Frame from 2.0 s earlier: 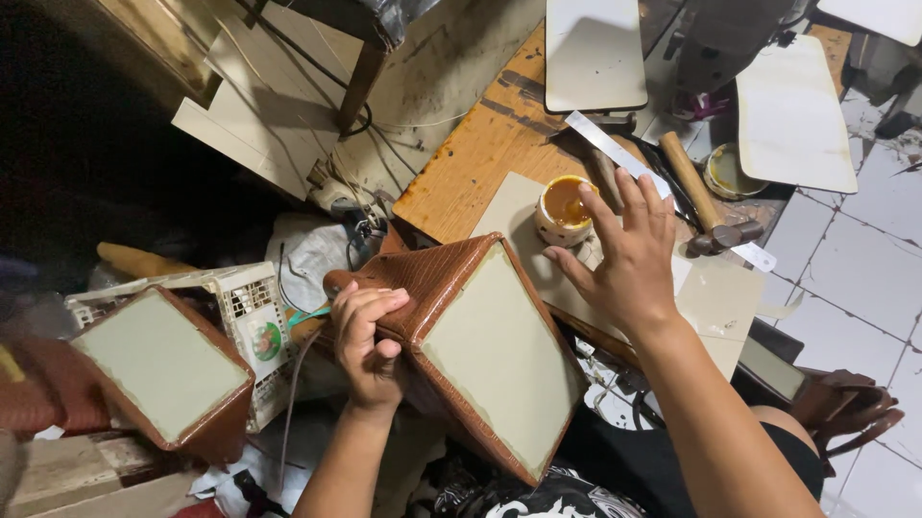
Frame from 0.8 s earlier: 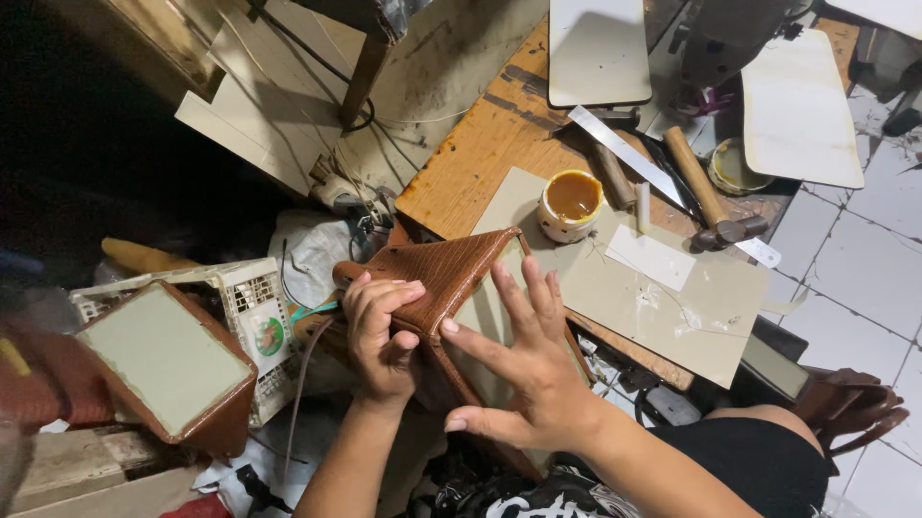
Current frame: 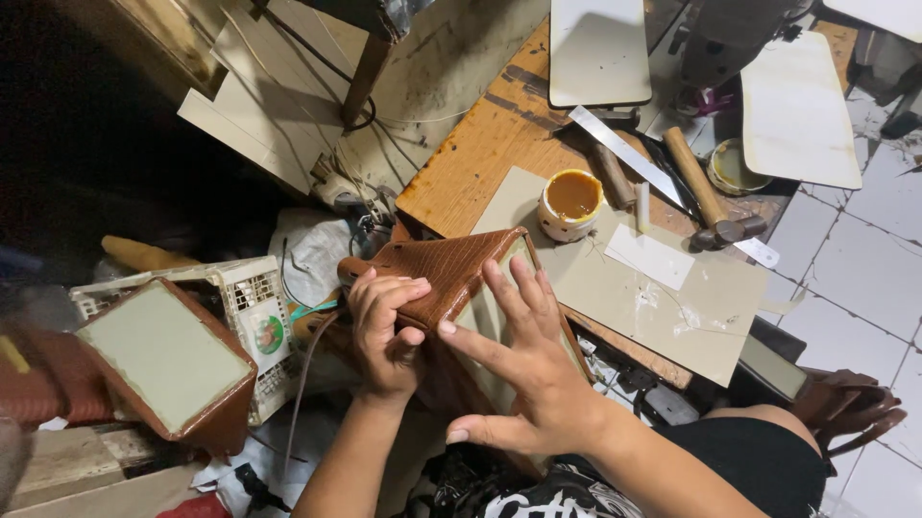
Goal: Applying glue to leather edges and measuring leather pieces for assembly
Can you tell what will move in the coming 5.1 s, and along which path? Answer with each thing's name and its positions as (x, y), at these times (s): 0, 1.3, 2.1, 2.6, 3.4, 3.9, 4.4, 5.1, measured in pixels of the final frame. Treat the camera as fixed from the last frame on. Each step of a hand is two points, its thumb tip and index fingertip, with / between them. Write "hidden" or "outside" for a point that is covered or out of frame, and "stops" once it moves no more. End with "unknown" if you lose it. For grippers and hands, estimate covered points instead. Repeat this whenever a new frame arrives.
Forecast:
brown leather handbag with pale base: (449, 314) (458, 370) (460, 388) (464, 396) (465, 402) (470, 388) (472, 384) (465, 380)
left hand: (411, 344)/(425, 292) (385, 311)/(419, 282) (412, 313)/(438, 283) (413, 311)/(437, 284) (413, 314)/(435, 291) (408, 312)/(433, 288) (408, 308)/(436, 280) (417, 301)/(443, 278)
right hand: (449, 435)/(444, 334) (566, 251)/(592, 223) (442, 417)/(440, 318) (436, 409)/(445, 313) (432, 407)/(432, 323) (542, 279)/(599, 200) (551, 248)/(578, 200) (474, 394)/(472, 301)

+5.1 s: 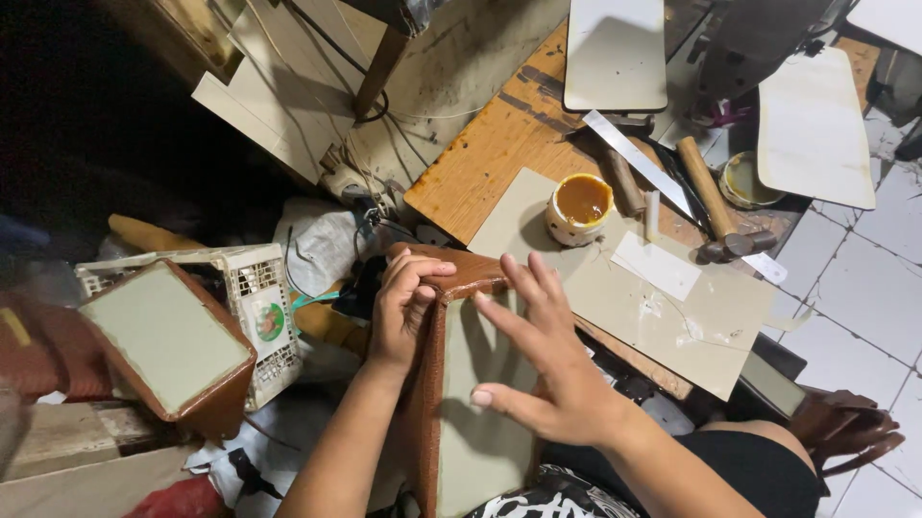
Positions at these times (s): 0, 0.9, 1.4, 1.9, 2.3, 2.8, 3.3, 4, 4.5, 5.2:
brown leather handbag with pale base: (468, 377) (464, 384) (465, 385) (463, 385) (475, 380) (478, 377) (464, 359) (431, 345) (436, 342) (441, 345)
left hand: (424, 295)/(450, 273) (426, 299)/(451, 279) (422, 300)/(448, 281) (422, 298)/(449, 283) (427, 298)/(455, 264) (406, 360)/(425, 349) (382, 517)/(404, 466) (287, 383)/(356, 348) (294, 379)/(362, 356) (299, 379)/(366, 359)
right hand: (477, 391)/(481, 297) (441, 398)/(445, 314) (442, 414)/(441, 329) (438, 416)/(441, 332) (491, 338)/(513, 257) (507, 319)/(535, 236) (519, 290)/(539, 223) (535, 307)/(569, 235) (572, 256)/(605, 201) (569, 259)/(588, 238)

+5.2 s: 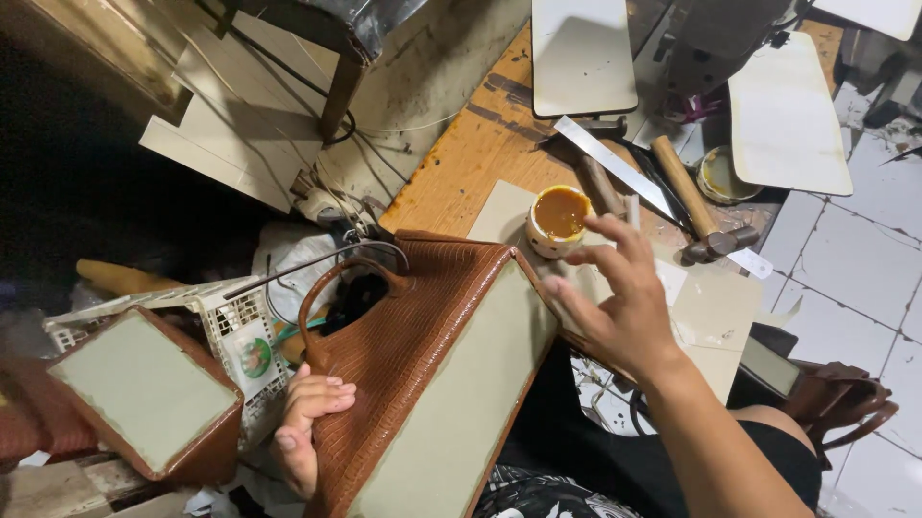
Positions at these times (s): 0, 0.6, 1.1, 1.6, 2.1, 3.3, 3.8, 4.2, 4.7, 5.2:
brown leather handbag with pale base: (429, 374) (423, 376) (422, 375) (416, 378) (374, 431) outside (351, 430) stops
left hand: (277, 441)/(350, 405) (279, 439)/(349, 404) (282, 437)/(352, 402) (267, 450)/(337, 410) (168, 477)/(251, 444) outside outside (347, 441)/(348, 434) (542, 288)/(495, 228) (576, 263)/(515, 182)
right hand: (549, 284)/(566, 260) (498, 326)/(508, 257) (487, 348)/(503, 267) (511, 374)/(519, 300) (597, 328)/(610, 282) (575, 338)/(592, 298) (590, 334)/(607, 299) (714, 363)/(774, 334) (780, 273)/(831, 250) (756, 216)/(776, 167)

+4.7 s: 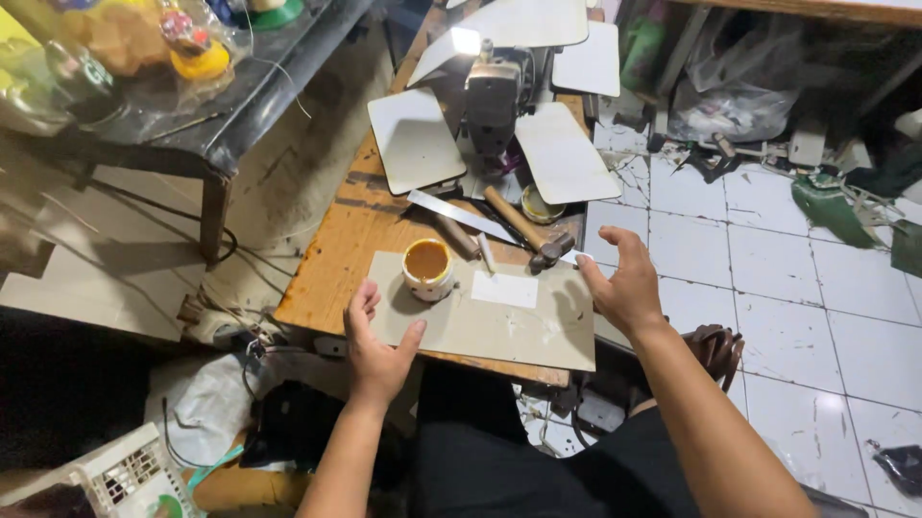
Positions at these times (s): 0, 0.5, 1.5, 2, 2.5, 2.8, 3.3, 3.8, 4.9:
small white glue jar: (428, 269) (426, 272) (428, 273) (422, 284) (413, 283) (416, 285) (420, 277) (422, 279) (434, 272)
round glue-stained jar lid: (542, 203) (542, 203) (440, 282) (420, 270) (420, 274) (420, 273) (422, 266) (429, 267) (441, 260)
left hand: (419, 325)/(364, 286) (444, 298)/(375, 248) (442, 301)/(399, 266) (428, 301)/(399, 271) (399, 300)/(397, 272) (399, 307)/(396, 275) (398, 303)/(400, 273) (428, 301)/(395, 249) (434, 300)/(399, 252)
right hand: (582, 259)/(604, 234) (559, 226)/(556, 190) (456, 247)/(447, 206) (404, 307)/(389, 215) (406, 290)/(390, 222) (406, 292)/(388, 226) (416, 291)/(415, 243) (418, 291)/(416, 246) (421, 285)/(418, 267)

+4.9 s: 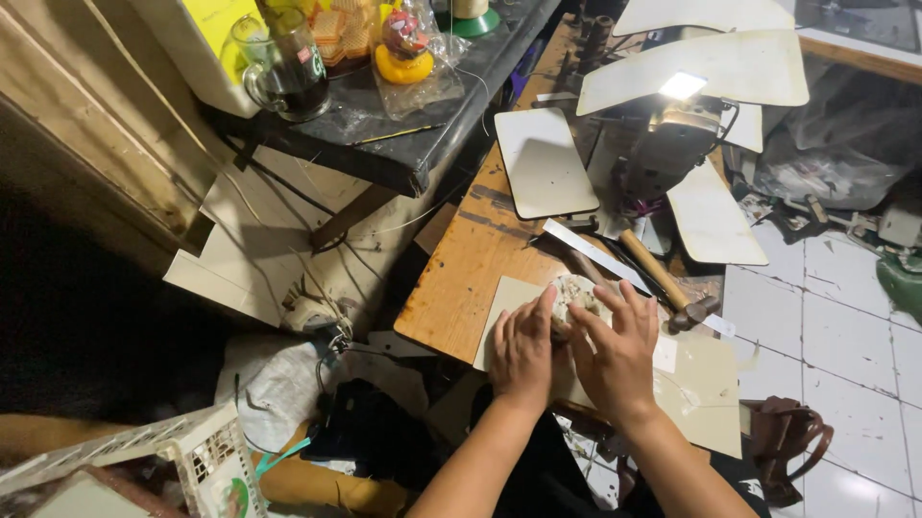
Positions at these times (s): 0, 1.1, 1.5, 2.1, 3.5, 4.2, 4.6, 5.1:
round glue-stained jar lid: (575, 299) (569, 313) (573, 301) (582, 303) (604, 305) (608, 305) (598, 302) (596, 299)
left hand: (566, 342)/(548, 289) (566, 350)/(548, 289) (568, 349)/(549, 289) (571, 347)/(550, 290) (575, 349)/(552, 292) (579, 344)/(557, 288) (572, 351)/(558, 291) (588, 345)/(561, 287)
right hand: (567, 328)/(570, 310) (571, 340)/(565, 317) (579, 333)/(572, 312) (576, 330)/(571, 315) (591, 341)/(590, 313) (600, 329)/(614, 289) (585, 335)/(593, 311) (592, 326)/(600, 309)

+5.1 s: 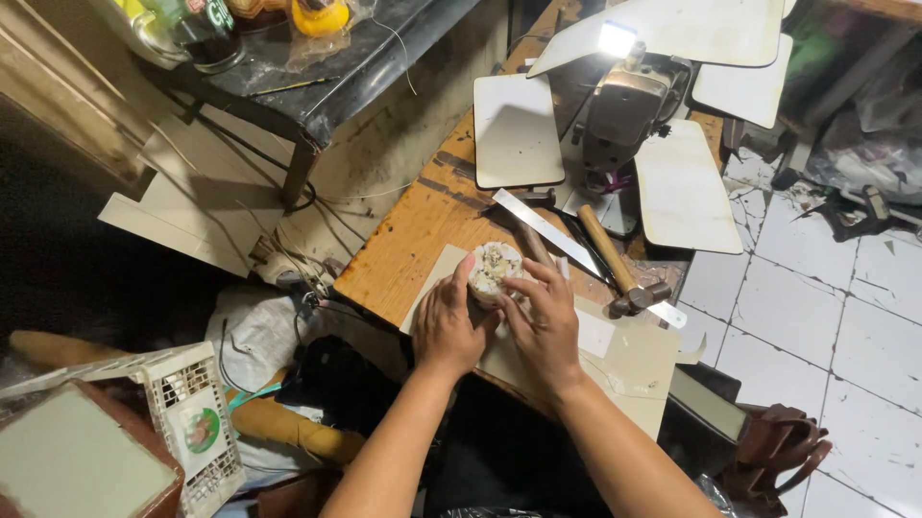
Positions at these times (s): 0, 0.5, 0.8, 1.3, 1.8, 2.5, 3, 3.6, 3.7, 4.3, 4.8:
small white glue jar: (494, 281) (492, 280) (491, 280) (487, 276) (496, 283) (469, 112) outside outside stops
round glue-stained jar lid: (496, 269) (495, 269) (492, 267) (489, 265) (497, 270) (469, 87) outside outside outside outside hidden
left hand: (501, 318)/(469, 255) (501, 316)/(468, 255) (494, 314)/(467, 256) (478, 311)/(463, 256) (510, 318)/(473, 256) (486, 144)/(416, 58) outside (409, 21)/outside (420, 62)/outside (465, 419)/(487, 301) (476, 375)/(493, 308)
right hand: (498, 298)/(505, 281) (499, 298)/(497, 278) (501, 303)/(507, 279) (489, 318)/(488, 270) (531, 379)/(534, 343) (515, 402)/(521, 364) (514, 393)/(524, 355) (522, 394)/(527, 357) (530, 389)/(532, 355) (543, 448)/(529, 326) (714, 457)/(633, 316)

